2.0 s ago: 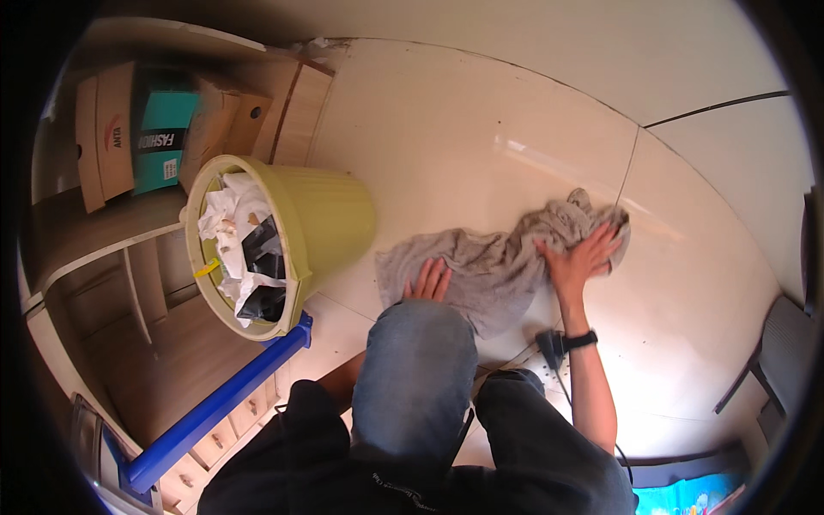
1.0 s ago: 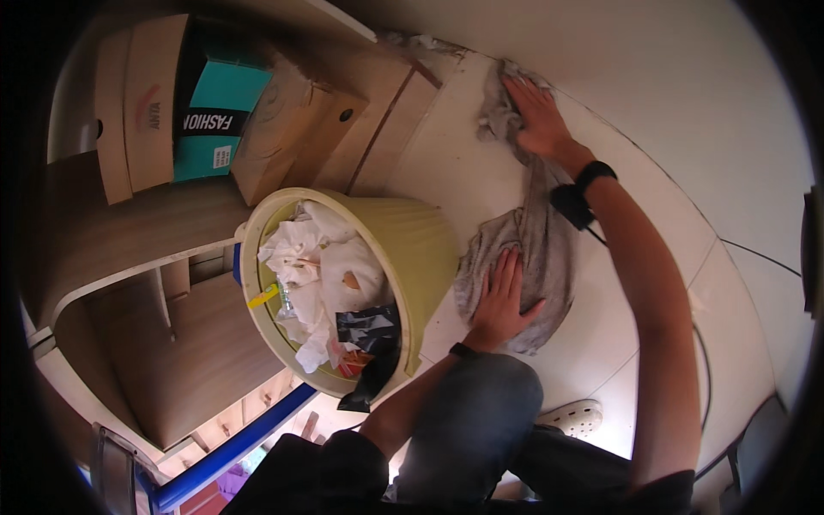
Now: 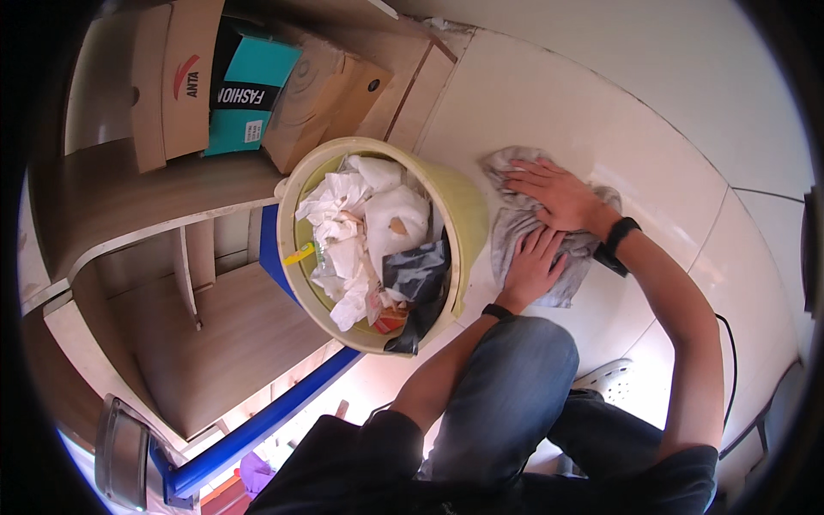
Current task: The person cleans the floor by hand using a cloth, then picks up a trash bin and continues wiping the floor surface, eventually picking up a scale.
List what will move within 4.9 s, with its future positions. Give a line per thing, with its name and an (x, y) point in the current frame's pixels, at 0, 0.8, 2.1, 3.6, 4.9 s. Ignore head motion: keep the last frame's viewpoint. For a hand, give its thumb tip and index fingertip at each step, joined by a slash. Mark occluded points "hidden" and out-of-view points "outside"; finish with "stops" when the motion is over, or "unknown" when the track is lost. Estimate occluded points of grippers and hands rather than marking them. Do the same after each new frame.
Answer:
gray cleaning cloth: (521, 219) (564, 313) (533, 311) (487, 313) (502, 301)
yellow-green trash bin: (382, 242) (382, 242) (382, 242) (382, 242) (413, 193)
left hand: (562, 259)/(561, 232) (492, 321)/(498, 294) (461, 306)/(468, 286) (469, 304)/(465, 266) (479, 305)/(474, 268)
right hand: (547, 209)/(510, 184) (616, 291)/(654, 285) (509, 334)/(539, 321) (485, 350)/(518, 329) (536, 201)/(550, 198)

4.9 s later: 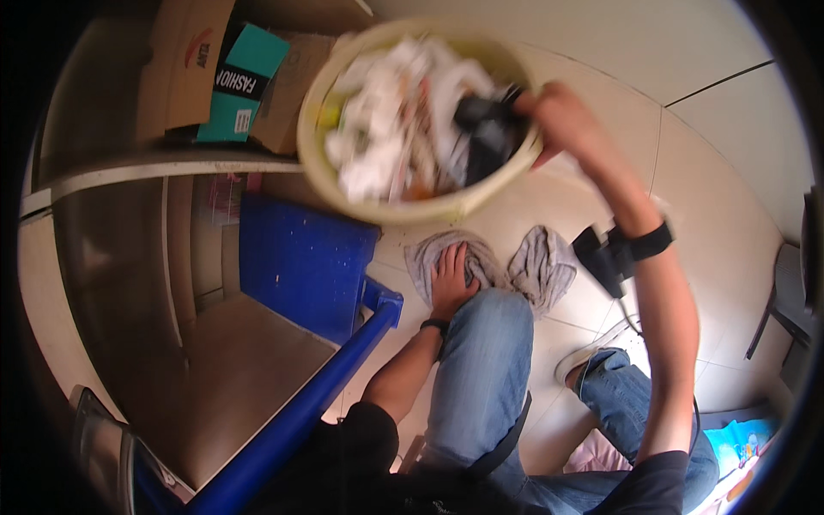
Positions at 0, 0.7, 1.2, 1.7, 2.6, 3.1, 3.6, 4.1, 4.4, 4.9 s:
gray cleaning cloth: (496, 268) (488, 269) (488, 268) (479, 264) (435, 217) (399, 224) (433, 231) (468, 241) (473, 262) (497, 290)
yellow-green trash bin: (418, 122) (519, 76) (528, 75) stops
left hand: (474, 280)/(461, 244) (468, 279)/(456, 244) (467, 274)/(458, 242) (428, 263)/(395, 249) (433, 234)/(401, 215) (438, 235)/(423, 231) (440, 235)/(422, 228) (438, 233)/(424, 222) (432, 235)/(425, 225) (456, 280)/(442, 258)
right hand: (516, 109)/(523, 113) (597, 59)/(590, 65) (537, 284)/(566, 261) (506, 245)/(557, 227) (412, 184)/(389, 161) (419, 213)/(390, 203) (408, 218)/(384, 220) (511, 253)/(498, 234) (538, 307)/(534, 294) (550, 325)/(581, 318)

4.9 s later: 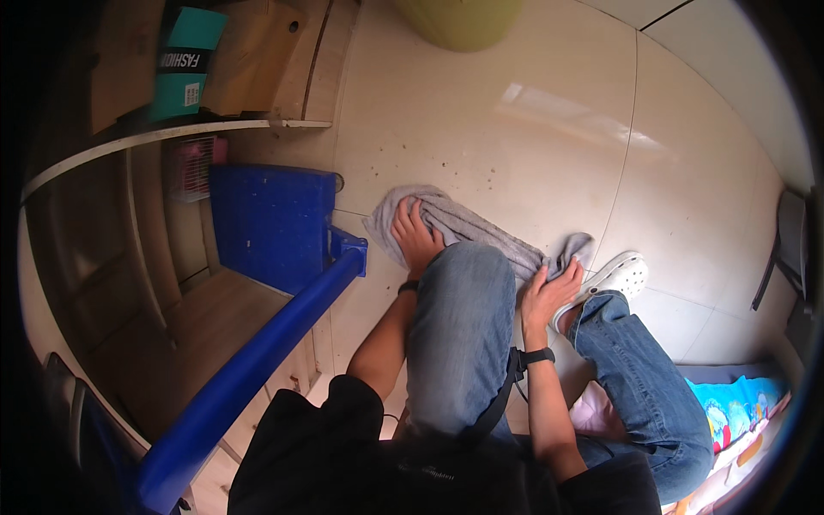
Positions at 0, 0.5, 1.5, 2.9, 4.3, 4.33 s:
gray cleaning cloth: (479, 232) (469, 196) (513, 175) (489, 203) outside outside
left hand: (434, 224)/(417, 201) (429, 176)/(385, 151) (512, 228)/(522, 182) (500, 252)/(504, 237) unknown
right hand: (542, 268)/(576, 260) (497, 183)/(549, 159) (512, 230)/(563, 201) (515, 235)/(523, 222) unknown

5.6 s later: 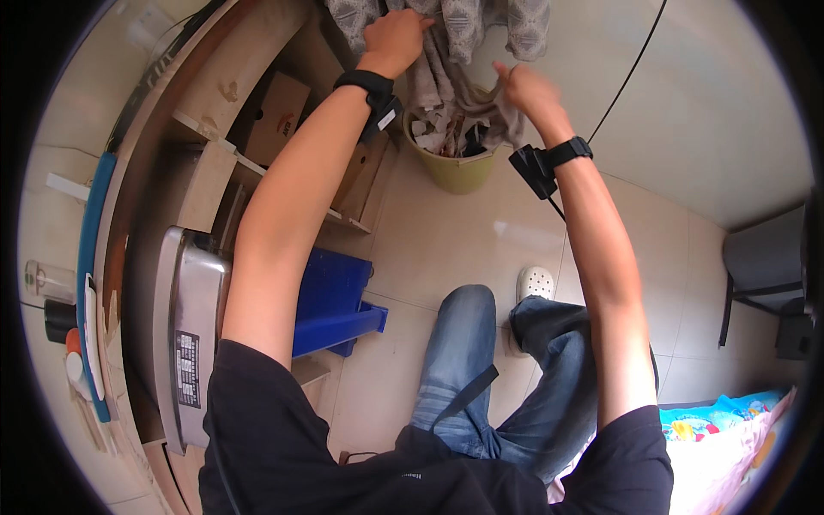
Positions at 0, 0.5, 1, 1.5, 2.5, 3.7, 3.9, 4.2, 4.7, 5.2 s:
gray cleaning cloth: (457, 90) (446, 71) (522, 147) (532, 268) (504, 233) (456, 249) (453, 249) (441, 240) (436, 235) (448, 255)
left hand: (417, 20)/(419, 16) outside/(405, 7) (439, 88)/(446, 90) (473, 254)/(476, 244) (465, 251)/(478, 235) (438, 232)/(417, 210) (439, 237)/(420, 210) (434, 230)/(416, 204) (429, 232)/(416, 212) (438, 248)/(431, 219)
right hand: (493, 52)/(510, 67) (464, 35)/(482, 69) (650, 51)/(633, 75) (591, 260)/(611, 256) (514, 168)/(512, 148) (454, 240)/(473, 199) (447, 235)/(456, 199) (429, 221)/(438, 191) (423, 212)/(419, 191) (459, 279)/(459, 239)

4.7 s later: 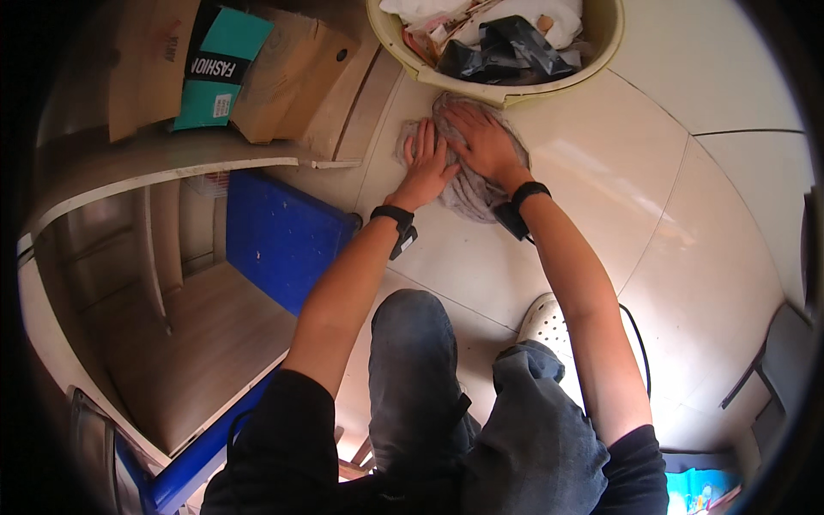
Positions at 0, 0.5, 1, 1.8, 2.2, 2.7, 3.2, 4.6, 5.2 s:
gray cleaning cloth: (463, 180) (475, 217) (488, 221) (502, 233) (591, 139) outside hidden hidden outside
left hand: (456, 170)/(441, 136) (462, 200)/(459, 157) (478, 195)/(476, 150) (500, 217)/(511, 206) (566, 82)/(569, 13) unknown
right hand: (448, 145)/(447, 111) (483, 259)/(496, 198) (485, 279)/(508, 216) (495, 255)/(504, 241) (588, 137)/(591, 108) unknown

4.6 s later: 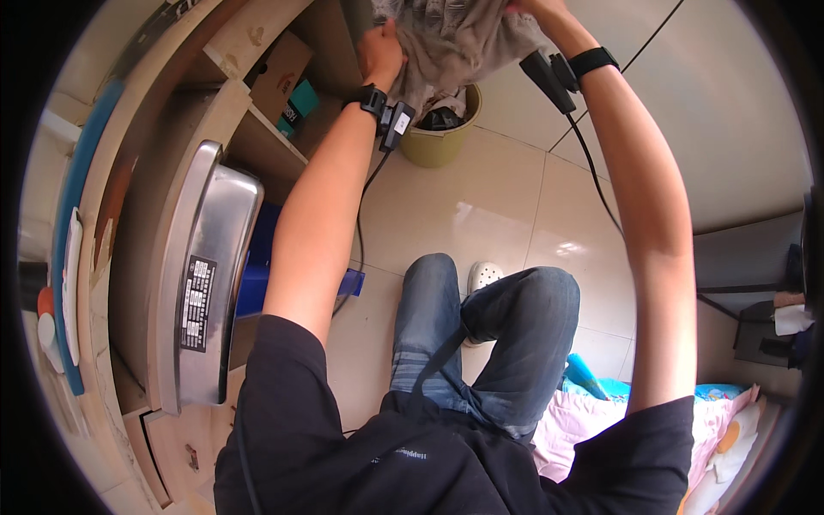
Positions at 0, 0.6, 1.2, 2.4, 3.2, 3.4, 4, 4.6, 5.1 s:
gray cleaning cloth: (451, 54) (436, 72) (565, 193) (555, 329) (584, 354) (585, 356) (599, 356) (585, 354) (578, 334)
left hand: (395, 22)/(398, 42) (422, 14)/(417, 35) (504, 115)/(486, 127) (534, 320)/(548, 312) (577, 346)/(585, 343) (581, 347)/(588, 346) (590, 350)/(595, 352) (561, 352)/(569, 354) (565, 321)/(573, 321)
right hand: outside (480, 12)/(483, 23) (684, 226)/(668, 219) (593, 377)/(598, 389) (618, 396)/(623, 404) (619, 397)/(619, 404) (643, 347)/(650, 341) (630, 339)/(634, 335) (632, 335)/(638, 339)

